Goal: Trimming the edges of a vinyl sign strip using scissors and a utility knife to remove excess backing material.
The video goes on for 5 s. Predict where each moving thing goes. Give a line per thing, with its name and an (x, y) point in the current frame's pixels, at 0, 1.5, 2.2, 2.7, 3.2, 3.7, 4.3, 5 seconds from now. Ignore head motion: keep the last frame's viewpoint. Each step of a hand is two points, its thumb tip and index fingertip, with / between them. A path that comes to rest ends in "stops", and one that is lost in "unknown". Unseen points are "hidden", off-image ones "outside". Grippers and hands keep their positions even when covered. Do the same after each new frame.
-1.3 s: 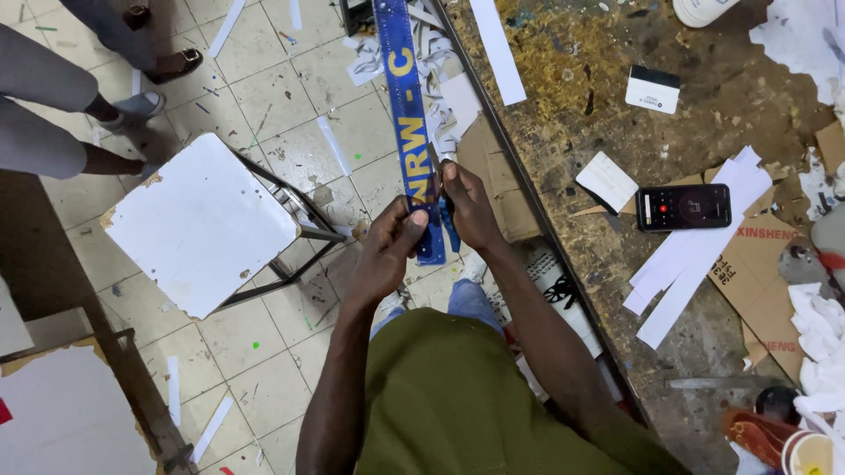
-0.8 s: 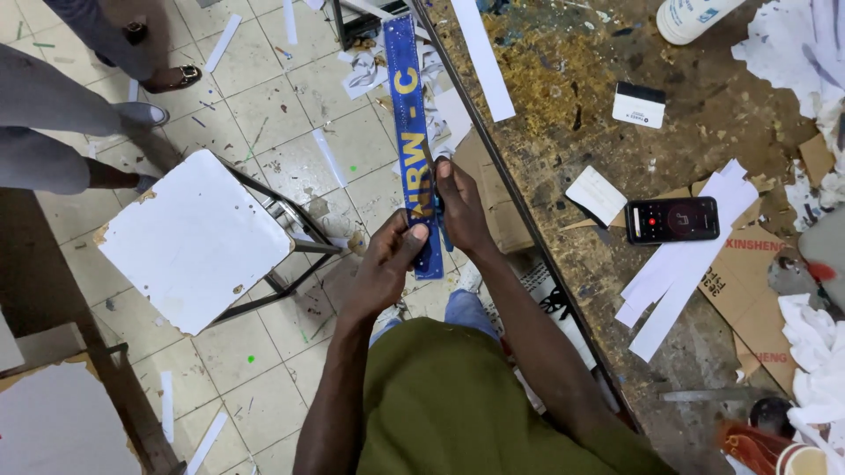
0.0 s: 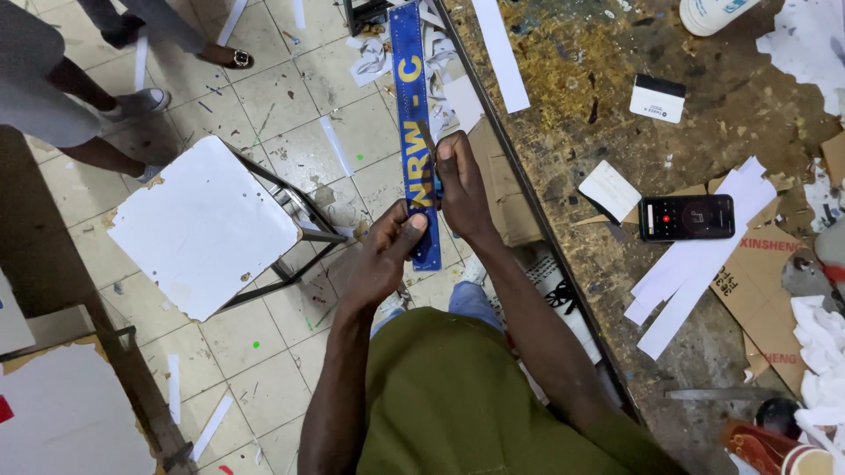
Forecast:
blue sign strip with yellow NRW - C lettering: (415, 135) (398, 140) (401, 144) (397, 153) (446, 143) (479, 130) (501, 128) (567, 79)
blue-handled utility knife: (437, 174) (429, 217) (445, 243) (527, 303) (538, 296) (542, 288) (539, 277) (604, 218)
left hand: (430, 208)/(440, 230) (412, 199)/(423, 211) (416, 191)/(424, 204) (416, 202)/(421, 213) (460, 218)/(464, 229) (497, 220)/(492, 232) (541, 230)/(532, 226) (592, 77)/(590, 69)
right hand: (448, 143)/(435, 162) (442, 200)/(433, 218) (451, 226)/(442, 244) (552, 314)/(504, 292) (516, 264)/(505, 277) (514, 265)/(516, 250) (527, 244)/(520, 253) (612, 181)/(596, 188)

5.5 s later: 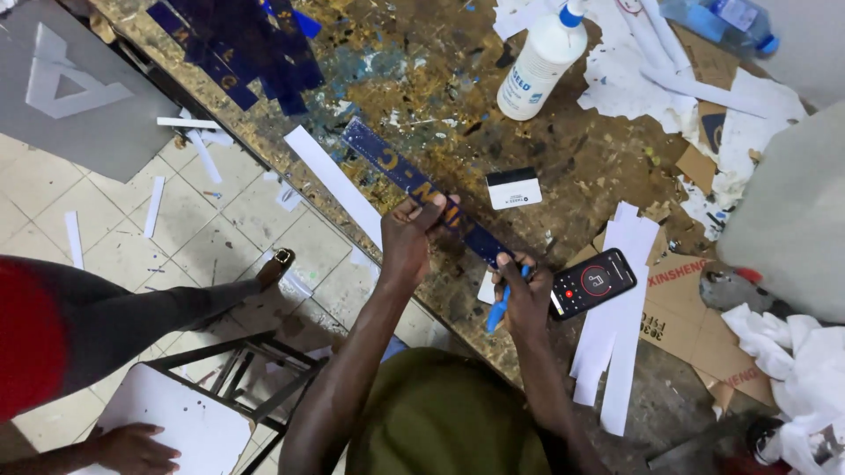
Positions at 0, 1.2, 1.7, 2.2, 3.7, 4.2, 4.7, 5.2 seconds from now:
blue sign strip with yellow NRW - C lettering: (428, 195) (360, 88) (322, 74) (330, 93) (297, 70) (305, 25) (341, 7) (356, 21)
blue-handled utility knife: (516, 284) (442, 166) (474, 190) (440, 180) (433, 149) (427, 162) (384, 136) (381, 106)
left hand: (444, 194)/(446, 195) (382, 134)/(409, 138) (394, 123)/(368, 147) (387, 130)/(379, 162) (388, 129)/(368, 147) (379, 120)/(378, 140) (350, 88)/(366, 105) (343, 88)/(367, 129)
right hand: (501, 257)/(497, 262) (422, 144)/(425, 141) (464, 162)/(481, 152) (431, 149)/(443, 147) (422, 122)/(419, 138) (464, 144)/(431, 148) (406, 104)/(382, 127) (389, 79)/(380, 98)

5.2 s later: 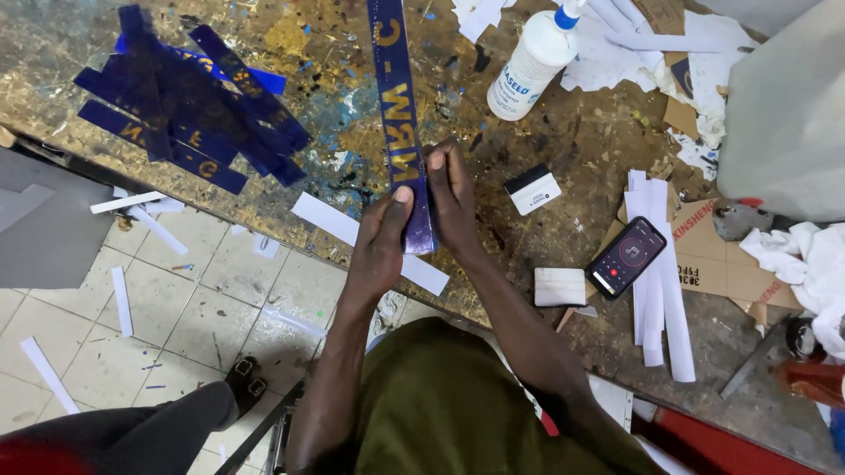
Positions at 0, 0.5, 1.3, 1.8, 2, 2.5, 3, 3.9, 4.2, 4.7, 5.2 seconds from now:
blue sign strip with yellow NRW - C lettering: (400, 112) (394, 105) (380, 101) (390, 102) (378, 106) (344, 102) (291, 157) (276, 174) (277, 171) (289, 166) (298, 166)
blue-handled utility knife: (429, 178) (426, 204) (428, 228) (428, 220) (428, 235) (471, 233) (462, 221) (408, 209) (403, 210) (411, 207) (426, 206)
left hand: (406, 183)/(435, 212) (398, 178)/(434, 194) (391, 167)/(408, 206) (396, 171)/(415, 208) (387, 166)/(406, 203) (394, 173)/(412, 201) (401, 197)/(403, 204) (381, 201)/(374, 227) (375, 201)/(377, 215) (386, 201)/(389, 208) (399, 201)/(397, 208)
right hand: (434, 153)/(421, 169) (431, 164)/(423, 182) (437, 199)/(426, 216) (439, 184)/(423, 201) (436, 202)/(423, 220) (453, 213)/(440, 199) (444, 194)/(444, 168) (418, 185)/(405, 207) (419, 182)/(402, 206) (418, 186)/(411, 213) (429, 187)/(423, 215)

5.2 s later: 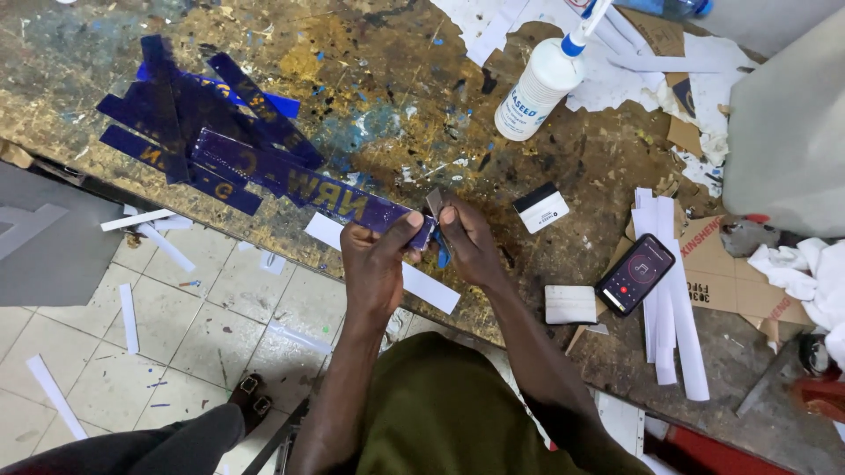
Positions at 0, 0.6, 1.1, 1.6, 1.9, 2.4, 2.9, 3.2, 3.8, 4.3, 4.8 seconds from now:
blue sign strip with yellow NRW - C lettering: (316, 189) (316, 200) (324, 195) (327, 197) (329, 198) (333, 198) (337, 199) (337, 201) (353, 200) (339, 196) (306, 205)
blue-handled utility knife: (440, 227) (437, 234) (445, 234) (447, 234) (450, 236) (452, 237) (452, 235) (456, 233) (460, 239) (454, 253) (486, 218)
left hand: (413, 222)/(411, 229) (418, 223)/(405, 224) (437, 226)/(427, 220) (431, 225)/(413, 216) (434, 226)/(412, 221) (437, 226)/(415, 231) (437, 225)/(420, 228) (444, 222)/(429, 230) (457, 213)/(444, 225) (451, 197)/(441, 214) (417, 198)/(404, 209)
right hand: (442, 208)/(436, 235) (446, 208)/(438, 237) (457, 210)/(437, 236) (456, 212)/(438, 232) (456, 216)/(440, 239) (462, 219)/(449, 243) (464, 220)/(449, 246) (468, 217)/(453, 245) (471, 222)/(452, 244) (464, 239)/(447, 263) (456, 212)/(478, 233)

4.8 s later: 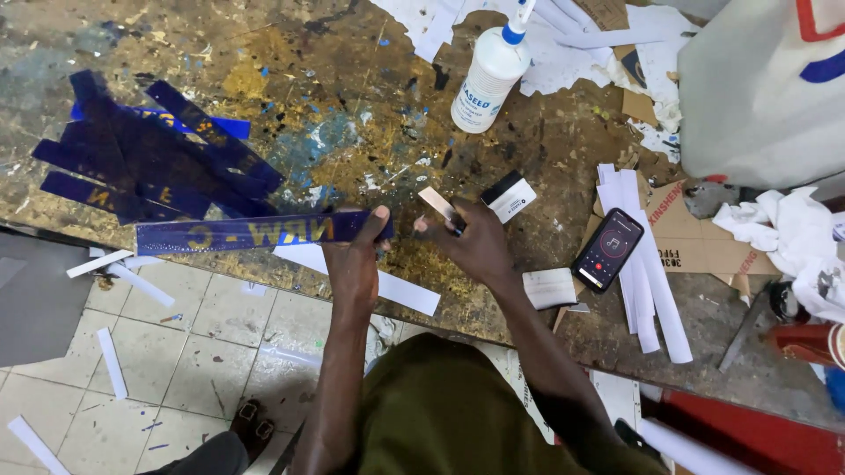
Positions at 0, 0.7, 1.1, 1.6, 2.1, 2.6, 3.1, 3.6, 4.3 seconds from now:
blue sign strip with yellow NRW - C lettering: (264, 232) (272, 228) (289, 219) (276, 234) (303, 244) (342, 233) (375, 224) (401, 234) (341, 168)
blue-handled utility knife: (452, 219) (482, 213) (447, 244) (438, 258) (425, 262) (462, 246) (478, 211) (480, 191) (460, 197)
left hand: (379, 210)/(367, 222) (379, 205)/(355, 205) (405, 211)/(384, 206) (395, 215)/(357, 212) (323, 231)/(339, 221) (250, 235)/(263, 213) (261, 224)/(342, 249) (351, 266)/(361, 282) (349, 235)/(352, 253)
right hand: (420, 217)/(446, 235) (456, 225)/(448, 177) (414, 233)/(416, 231) (415, 230)/(406, 239) (410, 231)/(408, 241) (450, 215)/(456, 227) (467, 171)/(470, 182) (472, 159)/(468, 163) (437, 187)/(456, 174)

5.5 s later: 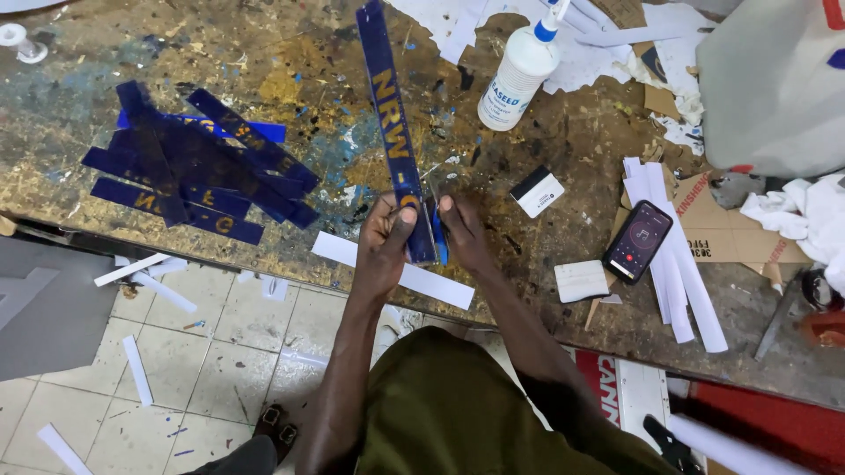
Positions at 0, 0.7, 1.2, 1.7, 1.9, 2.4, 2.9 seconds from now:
blue sign strip with yellow NRW - C lettering: (396, 132) (393, 129) (383, 128) (363, 122) (353, 122) (356, 120) (412, 131)
blue-handled utility knife: (438, 222) (433, 212) (428, 207) (427, 229) (431, 243) (497, 198) (488, 249)
left hand: (412, 204)/(418, 203) (413, 199)/(422, 197) (403, 192)/(414, 192) (385, 178)/(394, 177) (381, 175)/(391, 178) (389, 188)/(392, 190) (446, 205)/(441, 206)
right hand: (446, 204)/(433, 188) (439, 183)/(408, 197) (430, 191)/(411, 176) (434, 209)/(424, 240) (441, 231)/(431, 251) (471, 210)/(488, 190) (458, 241)/(459, 225)

